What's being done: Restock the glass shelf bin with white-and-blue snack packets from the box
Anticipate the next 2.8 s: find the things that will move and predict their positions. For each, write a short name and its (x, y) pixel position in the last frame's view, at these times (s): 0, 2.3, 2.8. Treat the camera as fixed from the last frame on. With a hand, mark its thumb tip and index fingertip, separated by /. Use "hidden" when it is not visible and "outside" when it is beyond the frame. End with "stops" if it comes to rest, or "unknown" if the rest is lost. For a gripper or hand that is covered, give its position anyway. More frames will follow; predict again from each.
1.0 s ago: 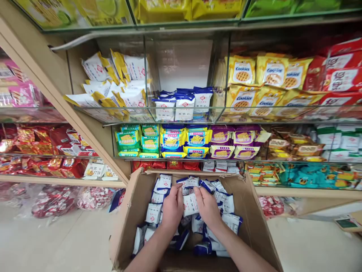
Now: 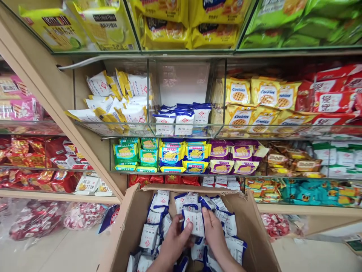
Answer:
white-and-blue snack packet: hidden (193, 243) (185, 224)
left hand: (189, 219)/(187, 217) (190, 246)/(189, 242) (178, 212)/(175, 212)
right hand: (204, 208)/(200, 218) (188, 231)/(185, 226) (189, 204)/(190, 217)

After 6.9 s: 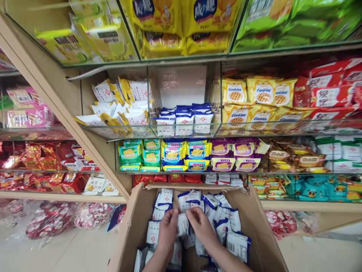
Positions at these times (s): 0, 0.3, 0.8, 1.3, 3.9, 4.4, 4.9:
left hand: (180, 210)/(181, 214) (180, 210)/(177, 208) (173, 212)/(174, 222) (173, 212)/(173, 223) unknown
right hand: (188, 210)/(188, 217) (189, 211)/(186, 220) (190, 214)/(188, 221) (192, 213)/(188, 218) (199, 111)/(195, 114) unknown

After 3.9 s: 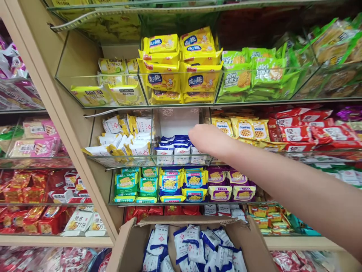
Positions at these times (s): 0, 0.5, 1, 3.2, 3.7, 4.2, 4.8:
white-and-blue snack packet: hidden hidden (182, 264) (167, 133) stops

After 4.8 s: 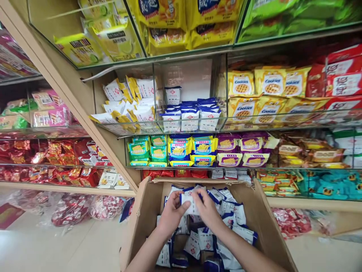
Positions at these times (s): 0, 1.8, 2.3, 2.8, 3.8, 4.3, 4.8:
white-and-blue snack packet: (189, 203) (170, 90) (170, 97) stops
right hand: (194, 193)/(193, 195) (169, 90)/(173, 85) (174, 102)/(177, 86) (174, 186)/(169, 186) (201, 196)/(196, 206) (200, 198)/(195, 208) unknown

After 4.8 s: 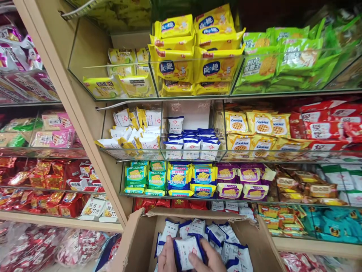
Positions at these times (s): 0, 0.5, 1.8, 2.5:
white-and-blue snack packet: (188, 252) (175, 119) (176, 126) (176, 126)
white-and-blue snack packet: hidden hidden (178, 260) (196, 242)
left hand: (173, 235)/(181, 245) (168, 227)/(168, 224) (179, 260)/(179, 253) (194, 238)/(195, 236)

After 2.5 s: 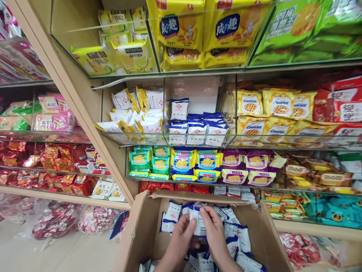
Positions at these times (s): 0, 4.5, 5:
white-and-blue snack packet: (197, 221) (188, 120) (185, 125)
right hand: (202, 211)/(199, 213) (196, 124)/(196, 120) (182, 129)/(178, 119)

